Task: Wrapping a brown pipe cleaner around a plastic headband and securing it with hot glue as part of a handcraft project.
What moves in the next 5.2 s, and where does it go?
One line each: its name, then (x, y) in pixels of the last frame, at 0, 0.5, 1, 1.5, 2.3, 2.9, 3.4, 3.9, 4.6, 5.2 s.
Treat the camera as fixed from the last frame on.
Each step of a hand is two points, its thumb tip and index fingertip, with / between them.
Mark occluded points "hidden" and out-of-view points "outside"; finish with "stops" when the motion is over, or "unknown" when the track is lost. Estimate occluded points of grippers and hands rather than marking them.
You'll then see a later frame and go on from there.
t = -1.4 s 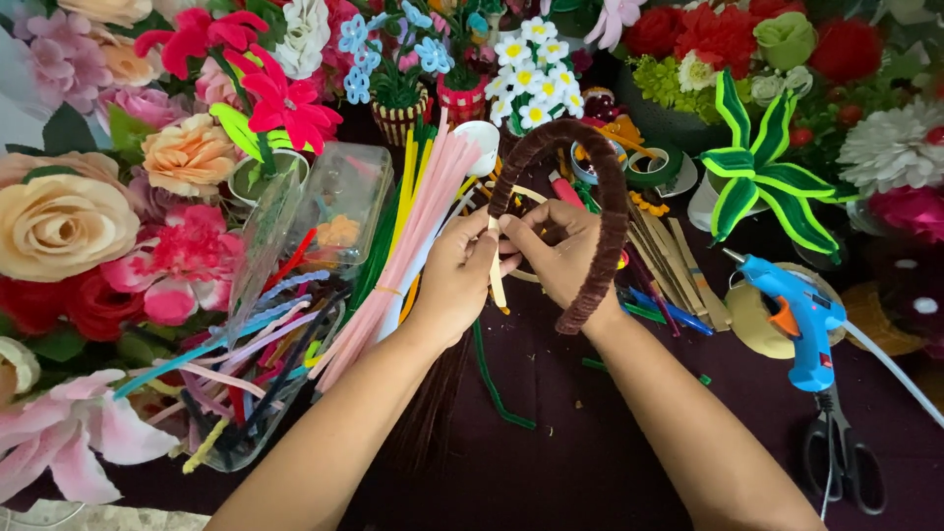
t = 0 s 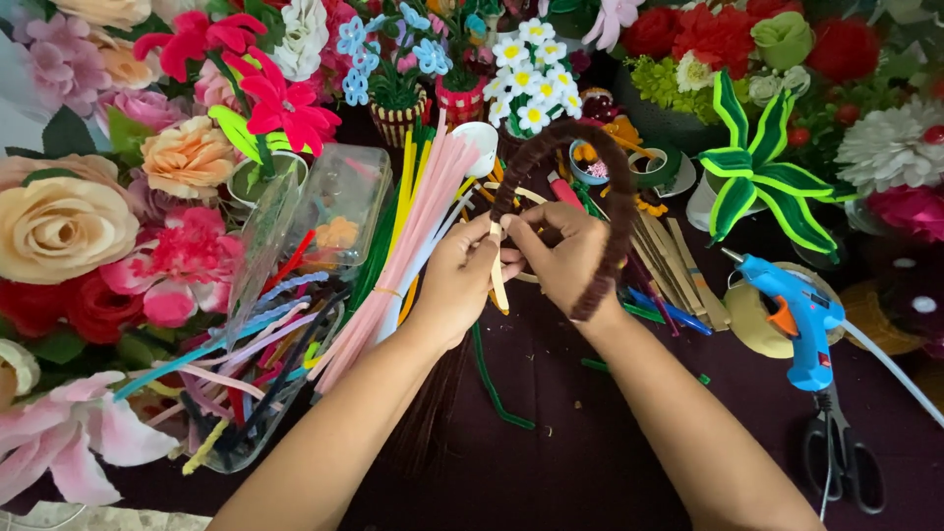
headband wrapped in brown pipe cleaner: (575, 130) (576, 135) (590, 147) (566, 129) (564, 133) (536, 147) (526, 167) (500, 206) (474, 281) (421, 285)
left hand: (498, 239)/(505, 214) (501, 238)/(505, 210) (492, 241)/(499, 210) (504, 235)/(511, 205) (515, 249)/(512, 216) (501, 247)/(495, 206) (510, 275)/(498, 210) (514, 287)/(515, 229) (508, 306)/(502, 275) (515, 294)/(507, 247)
right hand: (507, 219)/(512, 225) (497, 228)/(499, 222) (513, 219)/(512, 218) (503, 215)/(498, 214) (520, 225)/(514, 229) (513, 252)/(516, 251) (521, 271)/(534, 280) (527, 286)/(539, 300) (523, 295)/(518, 302) (534, 272)/(522, 274)

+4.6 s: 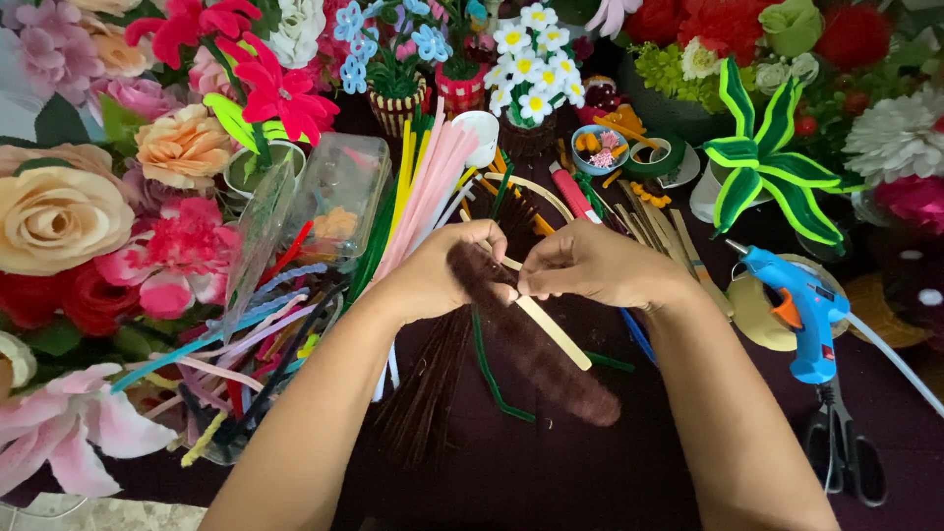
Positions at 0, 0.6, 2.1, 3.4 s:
headband wrapped in brown pipe cleaner: (475, 273) (421, 277) (455, 276) (444, 226)
left hand: (509, 298)/(503, 267) (516, 287)/(508, 238) (504, 200)/(514, 193) (485, 205)/(483, 216)
right hand: (524, 287)/(519, 294) (536, 264)/(523, 266) (517, 210)/(517, 224) (537, 214)/(505, 212)

